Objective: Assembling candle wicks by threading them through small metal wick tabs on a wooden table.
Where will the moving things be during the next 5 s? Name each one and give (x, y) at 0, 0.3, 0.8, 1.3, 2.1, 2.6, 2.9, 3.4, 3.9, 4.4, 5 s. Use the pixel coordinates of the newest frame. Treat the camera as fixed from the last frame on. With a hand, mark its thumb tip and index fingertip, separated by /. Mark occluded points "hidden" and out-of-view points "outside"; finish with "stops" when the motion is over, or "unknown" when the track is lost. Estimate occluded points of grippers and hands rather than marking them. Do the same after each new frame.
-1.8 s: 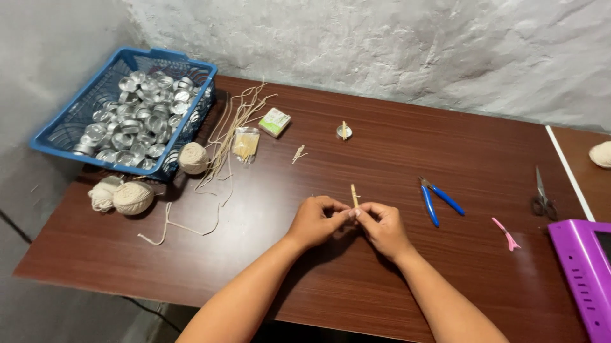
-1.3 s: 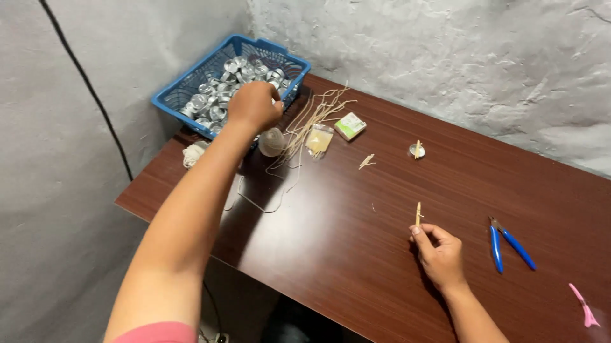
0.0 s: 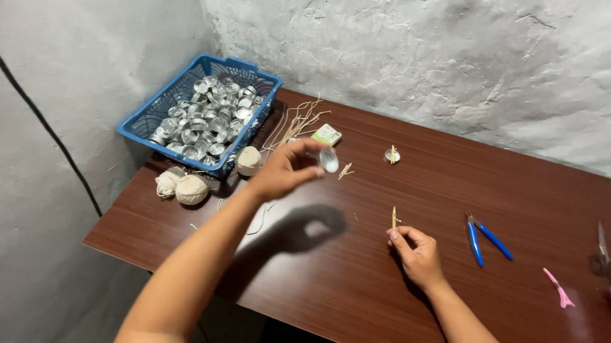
toothpick pair with clamped wick: (394, 219) (400, 218) (384, 226) (381, 225) (390, 232) (422, 172) (417, 158) (413, 159) stops
aluminum tealight cup: (328, 160) (376, 218) (383, 230) (382, 230) (390, 236) (422, 176) (416, 162) stops
left hand: (324, 173)/(329, 151) (371, 232)/(372, 207) (381, 245)/(374, 210) (381, 245)/(372, 204) (384, 248)/(380, 208) (374, 240)/(377, 221) (372, 242)/(377, 230) (374, 241)/(378, 229) (374, 241)/(377, 229) (372, 235)/(374, 224) (343, 179)/(336, 169)
right hand: (393, 233)/(389, 236) (398, 234)/(392, 240) (383, 241)/(382, 253) (384, 244)/(398, 244) (379, 239)/(392, 229) (414, 176)/(427, 175) (409, 161)/(421, 160) (405, 165)/(420, 159) (404, 168)/(418, 160) (400, 183)/(426, 165) (407, 237)/(412, 223)

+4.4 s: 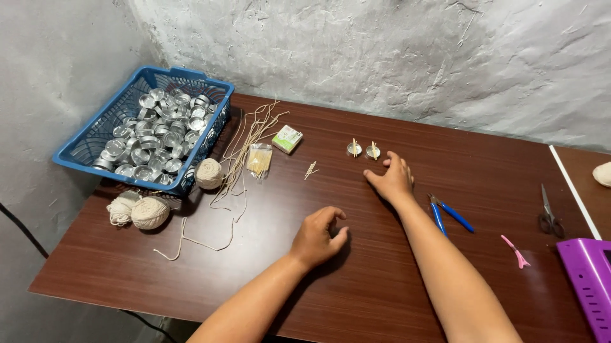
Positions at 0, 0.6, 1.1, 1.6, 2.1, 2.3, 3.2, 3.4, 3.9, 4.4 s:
left hand: (344, 229)/(344, 218) (311, 177)/(302, 169) (303, 171)/(301, 170) (304, 172)/(303, 168) (307, 172)/(304, 171) (309, 173)/(304, 173) (343, 220)/(348, 212) (303, 203)/(305, 195) (337, 222)/(341, 216) (322, 215)/(326, 208)
right hand: (366, 174)/(388, 154) (378, 226)/(381, 211) (375, 229)/(377, 211) (374, 230)/(378, 210) (374, 230)/(378, 210) (374, 230)/(378, 210) (388, 220)/(383, 219) (390, 220)/(388, 219) (378, 226)/(379, 219) (387, 222)/(389, 214)

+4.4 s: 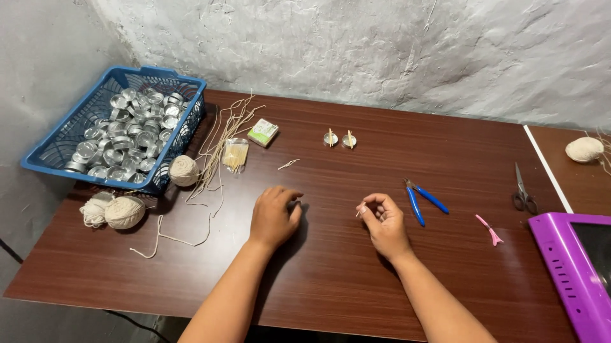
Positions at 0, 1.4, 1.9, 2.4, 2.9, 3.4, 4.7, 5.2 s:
short cotton wick piece: (361, 210) (339, 218) (337, 214) (339, 215) (342, 213) (342, 213) (338, 216) (337, 217)
left hand: (297, 205)/(301, 197) (334, 219)/(337, 217) (330, 215)/(333, 213) (331, 217)/(332, 213) (308, 198)/(311, 196) (304, 210)/(305, 206) (234, 175)/(235, 171) (237, 174)/(233, 174)
right hand: (362, 208)/(364, 200) (347, 217)/(344, 216) (343, 217)/(342, 208) (347, 216)/(344, 212) (350, 213)/(347, 210) (349, 214)/(347, 210) (346, 215)/(343, 213) (346, 216)/(343, 214)

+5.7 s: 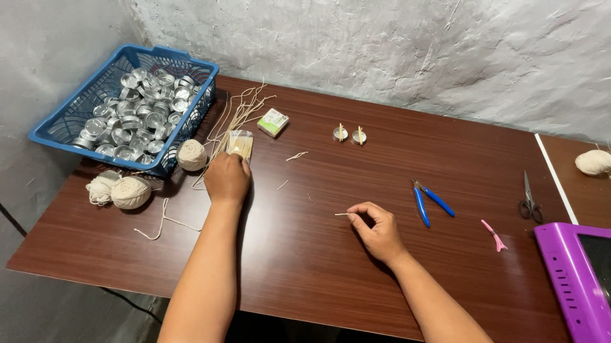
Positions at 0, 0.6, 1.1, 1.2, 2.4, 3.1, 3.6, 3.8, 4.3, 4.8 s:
short cotton wick piece: (343, 214) (341, 214) (342, 215) (342, 214) (342, 216) (341, 217) (340, 217) (340, 218) (342, 218) (358, 204)
left hand: (243, 162)/(239, 164) (240, 162)/(235, 168) (234, 162)/(229, 166) (233, 163)/(228, 166) (243, 163)/(241, 161) (245, 161)/(241, 162) (239, 161)/(234, 164) (234, 163)/(230, 166) (233, 170)/(231, 166) (292, 182)/(298, 176)
right hand: (351, 214)/(348, 211) (350, 213)/(347, 210) (350, 214)/(347, 211) (350, 214)/(348, 211) (350, 216)/(347, 214) (349, 217)/(346, 214) (348, 216)/(345, 214) (349, 217)/(346, 215) (349, 217)/(346, 215) (368, 205)/(364, 202)

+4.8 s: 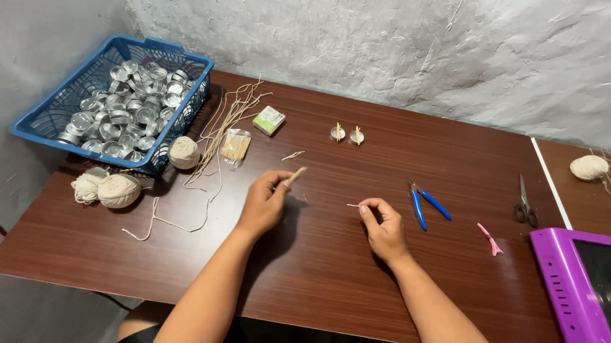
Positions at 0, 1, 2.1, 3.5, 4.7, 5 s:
pair of wooden toothpicks: (295, 176) (338, 212) (347, 221) (345, 219) (345, 225) (343, 224)
left hand: (288, 182)/(294, 176) (336, 220)/(339, 217) (347, 233)/(352, 230) (345, 229)/(347, 232) stops
right hand: (364, 206)/(360, 203) (369, 204)/(365, 204) (359, 210)/(355, 209) (351, 217)/(341, 209) (349, 216)/(343, 218) (345, 218)/(339, 222)

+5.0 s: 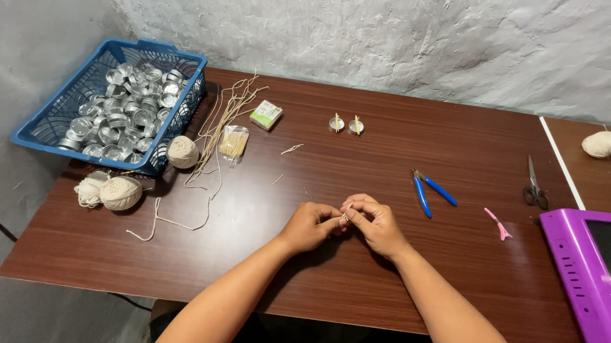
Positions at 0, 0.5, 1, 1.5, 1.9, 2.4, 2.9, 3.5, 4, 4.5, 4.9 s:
pair of wooden toothpicks: (345, 216) (348, 216) (348, 219) (331, 188) (305, 169) (297, 165) (306, 171) (311, 172) (337, 200) (345, 211) (346, 211)
left hand: (347, 220)/(349, 222) (348, 227)/(351, 229) (348, 222)/(349, 226) (329, 197)/(334, 200) (306, 178)/(312, 180) (298, 174)/(305, 177) (306, 181)/(312, 184) (311, 182)/(317, 187) (333, 210)/(337, 214) (341, 219)/(344, 223) (339, 216)/(341, 205)
right hand: (346, 210)/(340, 214) (350, 213)/(341, 213) (348, 212)/(343, 215) (352, 200)/(347, 193) (340, 211)/(335, 199) (341, 226)/(340, 220) (329, 312)/(334, 289) (334, 317)/(338, 324) (373, 247)/(369, 251) (348, 209)/(342, 208) (348, 209)/(343, 209)

